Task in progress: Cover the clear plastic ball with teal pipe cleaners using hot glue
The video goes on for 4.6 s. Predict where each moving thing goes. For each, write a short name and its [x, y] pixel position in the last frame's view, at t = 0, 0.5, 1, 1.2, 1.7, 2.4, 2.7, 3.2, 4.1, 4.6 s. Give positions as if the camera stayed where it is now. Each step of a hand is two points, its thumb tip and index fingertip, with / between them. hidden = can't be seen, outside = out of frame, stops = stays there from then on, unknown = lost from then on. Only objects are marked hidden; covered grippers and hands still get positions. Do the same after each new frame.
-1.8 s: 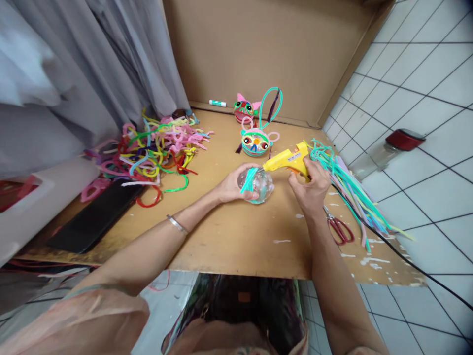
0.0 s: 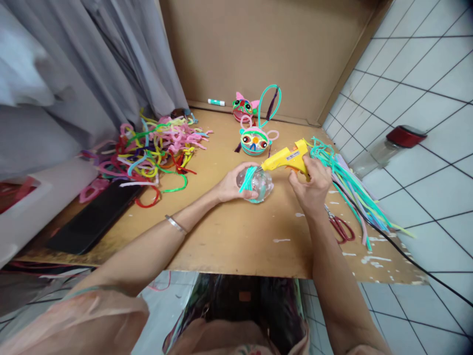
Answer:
yellow hot glue gun: [288, 159] [290, 159] [291, 159] [294, 158] [292, 158] [291, 160] [290, 159] [291, 159] [300, 175] [301, 179]
right hand: [293, 172]/[297, 158] [299, 172]/[299, 159] [299, 172]/[299, 160] [298, 171]/[302, 158] [296, 172]/[302, 158] [295, 172]/[300, 160] [295, 172]/[299, 160] [295, 172]/[300, 159] [299, 177]/[309, 172] [265, 183]/[260, 172]

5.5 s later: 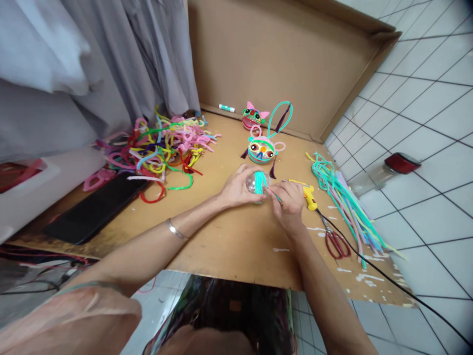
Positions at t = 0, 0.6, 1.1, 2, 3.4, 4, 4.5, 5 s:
left hand: [263, 197]/[263, 171] [262, 198]/[263, 172] [263, 197]/[262, 169] [264, 208]/[265, 175] [264, 200]/[258, 175] [267, 189]/[259, 171] [258, 176]/[254, 167] [264, 178]/[257, 166]
right hand: [269, 190]/[266, 191] [265, 192]/[262, 191] [265, 192]/[262, 190] [264, 193]/[261, 191] [290, 189]/[284, 179] [289, 185]/[283, 179] [280, 184]/[273, 187] [287, 182]/[289, 182]

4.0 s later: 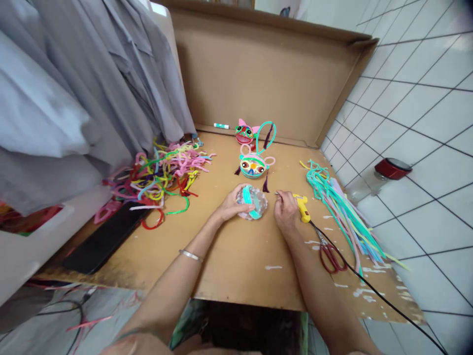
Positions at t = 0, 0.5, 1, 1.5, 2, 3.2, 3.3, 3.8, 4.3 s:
yellow hot glue gun: [301, 202] [301, 202] [301, 202] [296, 199] [290, 171] [283, 180] stops
left hand: [255, 208]/[250, 188] [246, 196]/[245, 185] [252, 197]/[248, 183] [253, 198]/[251, 184] [255, 201]/[252, 182] [255, 211]/[255, 187] stops
right hand: [281, 199]/[275, 193] [270, 200]/[266, 202] [277, 196]/[281, 196] [294, 203]/[304, 205] [285, 181]/[298, 175] [282, 188]/[290, 181] stops

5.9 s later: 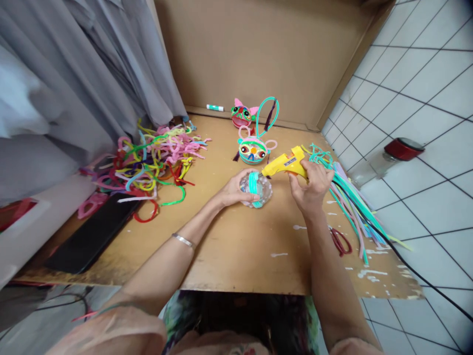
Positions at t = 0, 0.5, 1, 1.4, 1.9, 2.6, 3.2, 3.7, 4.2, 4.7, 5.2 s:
yellow hot glue gun: [287, 164] [288, 163] [288, 164] [288, 164] [287, 164] [296, 178] [299, 183] stops
right hand: [290, 173]/[296, 164] [290, 173]/[296, 164] [291, 173]/[296, 163] [292, 173]/[296, 164] [292, 173]/[296, 164] [294, 182]/[302, 183] [265, 185]/[263, 176] [265, 185]/[260, 183] [266, 184]/[262, 185] [262, 187]/[258, 188] [263, 187]/[258, 187]

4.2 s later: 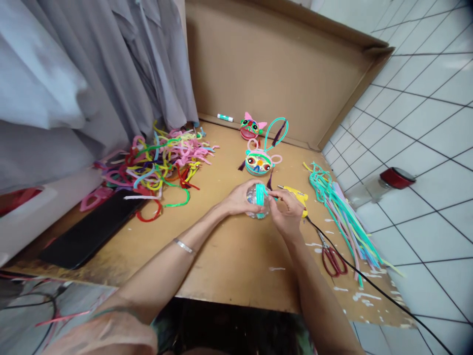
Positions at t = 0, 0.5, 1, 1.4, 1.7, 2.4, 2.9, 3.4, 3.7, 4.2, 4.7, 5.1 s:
yellow hot glue gun: [299, 197] [299, 197] [299, 197] [299, 197] [299, 197] [299, 197] [295, 194] [297, 194] [308, 170] [296, 180] [292, 181] [290, 180]
left hand: [263, 210]/[263, 185] [261, 210]/[263, 184] [261, 210]/[264, 186] [260, 208]/[263, 187] [260, 208]/[263, 189] [265, 216]/[265, 189] [261, 199]/[254, 180] [260, 197]/[254, 179] [260, 198]/[256, 180] [261, 200]/[259, 182] stops
right hand: [272, 197]/[267, 197] [267, 199]/[263, 200] [268, 199]/[263, 199] [268, 199]/[263, 198] [268, 199]/[264, 200] [268, 199]/[263, 199] [287, 190]/[298, 191] [295, 197]/[303, 200] [302, 178]/[308, 178] [292, 189]/[303, 181] [291, 189]/[299, 181] [290, 189]/[298, 181]

